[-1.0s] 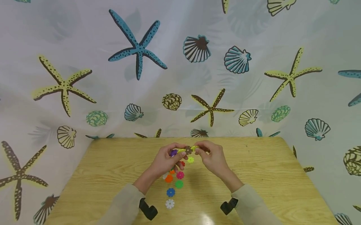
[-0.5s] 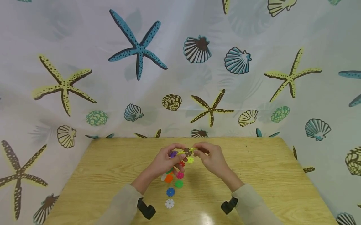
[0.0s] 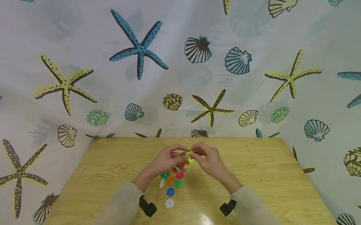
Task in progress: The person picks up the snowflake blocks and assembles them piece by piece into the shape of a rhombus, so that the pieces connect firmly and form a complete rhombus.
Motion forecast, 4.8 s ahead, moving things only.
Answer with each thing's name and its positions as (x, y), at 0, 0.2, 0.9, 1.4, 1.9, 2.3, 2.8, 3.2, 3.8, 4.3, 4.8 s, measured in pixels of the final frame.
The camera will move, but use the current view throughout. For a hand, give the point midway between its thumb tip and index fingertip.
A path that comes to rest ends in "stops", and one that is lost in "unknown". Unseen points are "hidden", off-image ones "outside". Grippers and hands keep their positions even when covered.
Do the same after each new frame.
yellow snowflake block: (190, 153) (189, 153) (183, 149) (183, 149) (183, 149) (183, 149) (183, 149) (184, 151) (186, 153) (183, 154) (179, 153)
yellow snowflake block: (191, 159) (191, 159) (190, 159) (190, 159) (191, 156) (190, 148) (189, 147) (189, 149) (189, 150) (187, 151) (184, 149)
left hand: (179, 150) (177, 150) (173, 147) (173, 147) (172, 147) (172, 147) (173, 147) (174, 148) (175, 150) (175, 148) (173, 146)
right hand: (180, 149) (180, 149) (180, 154) (179, 155) (181, 150) (181, 142) (180, 141) stops

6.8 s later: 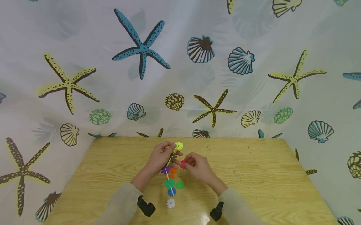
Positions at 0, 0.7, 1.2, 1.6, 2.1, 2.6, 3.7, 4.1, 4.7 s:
multicolored snowflake block chain: (166, 169) (170, 169) (173, 170) (174, 172) (171, 170) (166, 169) stops
pink snowflake block: (183, 164) (185, 153) (185, 152) (185, 152) (180, 151) (177, 150) stops
light green snowflake block: (180, 185) (180, 185) (180, 185) (180, 185) (180, 185) (180, 185) (182, 183) (184, 172) (183, 163)
right hand: (174, 158) (178, 150) (177, 151) (176, 151) (175, 147) (172, 170) (174, 174) (176, 165) (175, 156)

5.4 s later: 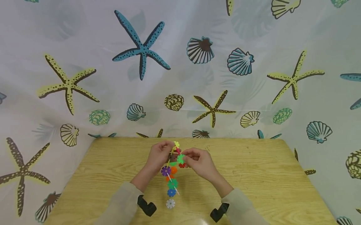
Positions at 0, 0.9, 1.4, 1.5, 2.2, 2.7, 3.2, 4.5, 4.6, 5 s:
multicolored snowflake block chain: (166, 170) (169, 170) (172, 169) (171, 169) (172, 170) (175, 172) stops
yellow snowflake block: (177, 144) (177, 143) (177, 142) (176, 142) (177, 141) (175, 145) (171, 149) (163, 150) stops
pink snowflake block: (178, 151) (180, 149) (179, 147) (179, 148) (180, 147) (178, 150) (177, 153) (171, 151) stops
light green snowflake block: (181, 159) (181, 156) (182, 154) (182, 154) (183, 153) (183, 154) (182, 155) (177, 153) stops
left hand: (167, 141) (167, 141) (166, 139) (166, 140) (168, 139) (167, 141) (172, 147) (168, 148) stops
right hand: (173, 152) (174, 149) (174, 147) (175, 148) (175, 146) (175, 146) (174, 148) (173, 159) (173, 160) (175, 157)

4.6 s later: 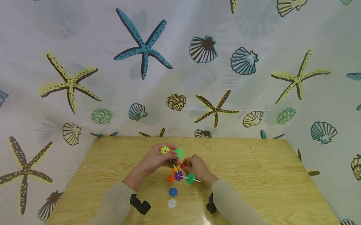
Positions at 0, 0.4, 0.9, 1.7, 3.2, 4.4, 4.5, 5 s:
multicolored snowflake block chain: (178, 174) (178, 174) (179, 172) (181, 172) (174, 176) (168, 179) stops
yellow snowflake block: (165, 150) (164, 150) (163, 150) (165, 149) (159, 152) (154, 154) stops
pink snowflake block: (172, 151) (171, 151) (172, 150) (172, 149) (166, 152) (161, 153) stops
light green snowflake block: (179, 153) (178, 153) (178, 152) (178, 151) (173, 154) (167, 156) stops
red snowflake block: (183, 164) (186, 161) (185, 151) (185, 151) (179, 155) (174, 158) stops
left hand: (169, 148) (169, 148) (169, 146) (169, 146) (165, 149) (160, 151) stops
right hand: (174, 160) (176, 157) (176, 148) (175, 148) (174, 152) (166, 163) (165, 163) (168, 165)

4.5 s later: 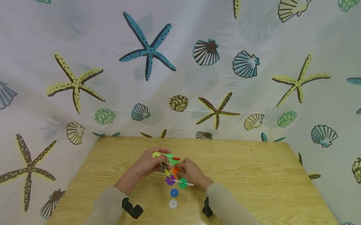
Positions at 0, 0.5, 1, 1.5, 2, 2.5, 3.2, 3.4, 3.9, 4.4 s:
multicolored snowflake block chain: (170, 179) (170, 178) (172, 177) (172, 176) (174, 176) (176, 174) (182, 178) (181, 180) (182, 179) (177, 179)
orange snowflake block: (176, 171) (179, 171) (183, 165) (187, 157) (186, 156) (185, 156) (185, 156) (184, 157) (184, 155) (179, 156)
left hand: (162, 152) (162, 152) (162, 150) (163, 149) (164, 149) (165, 149) (170, 153) (172, 154) (172, 152) (167, 153)
right hand: (167, 164) (169, 166) (174, 158) (177, 151) (176, 150) stops

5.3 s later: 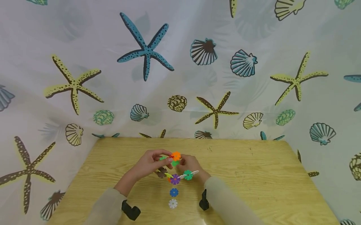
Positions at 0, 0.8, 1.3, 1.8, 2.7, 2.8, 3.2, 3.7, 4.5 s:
multicolored snowflake block chain: (175, 179) (175, 178) (175, 177) (177, 176) (180, 175) stops
light green snowflake block: (175, 163) (177, 165) (181, 161) (184, 155) (184, 154) (184, 154) (183, 154) (181, 155) (178, 157)
right hand: (169, 160) (168, 161) (173, 155) (176, 151) (176, 151) (176, 151) (175, 150) (173, 152) (171, 154)

